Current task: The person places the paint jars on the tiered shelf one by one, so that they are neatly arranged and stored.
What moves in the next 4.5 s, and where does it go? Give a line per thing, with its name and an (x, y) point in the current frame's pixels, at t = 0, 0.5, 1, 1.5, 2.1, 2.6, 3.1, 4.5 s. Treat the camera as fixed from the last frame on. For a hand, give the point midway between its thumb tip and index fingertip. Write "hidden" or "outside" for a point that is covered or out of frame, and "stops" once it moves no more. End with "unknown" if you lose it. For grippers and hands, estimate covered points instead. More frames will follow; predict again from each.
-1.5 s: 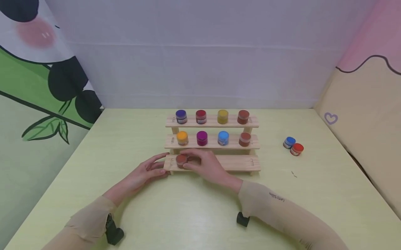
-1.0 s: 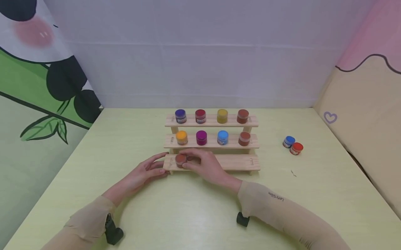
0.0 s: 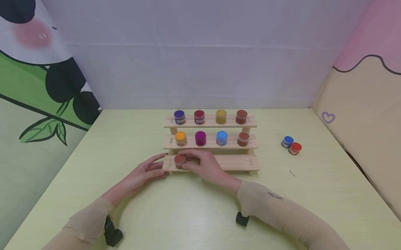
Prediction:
right hand: (175, 159) (179, 160) (196, 156) (219, 149) (255, 142) (277, 140) (285, 140) (288, 142)

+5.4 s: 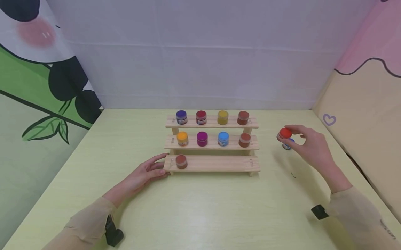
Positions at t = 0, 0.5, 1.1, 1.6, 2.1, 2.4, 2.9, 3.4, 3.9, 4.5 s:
bright red paint jar: (284, 135) (273, 136) (246, 148) (225, 159) (211, 163) (205, 162) (202, 161) stops
right hand: (276, 134) (266, 135) (241, 147) (219, 158) (205, 163) (200, 161) (196, 159) (196, 159) (197, 159) (207, 150)

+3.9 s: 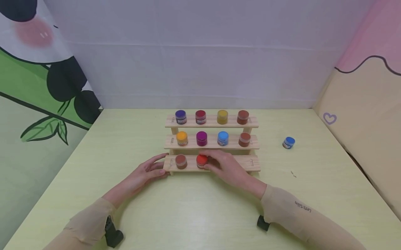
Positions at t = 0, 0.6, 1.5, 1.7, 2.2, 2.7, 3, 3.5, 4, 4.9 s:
right hand: (196, 159) (207, 150) (241, 132) (251, 131) (267, 132) (277, 132) (279, 135) (280, 140) (280, 141) (279, 136)

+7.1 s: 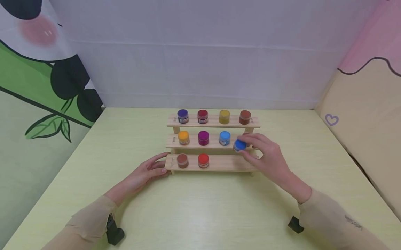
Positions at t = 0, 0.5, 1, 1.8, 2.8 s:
blue paint jar: (240, 146) (233, 151) (229, 154) (225, 161) (225, 161)
right hand: (234, 147) (227, 151) (224, 154) (219, 160) (219, 160)

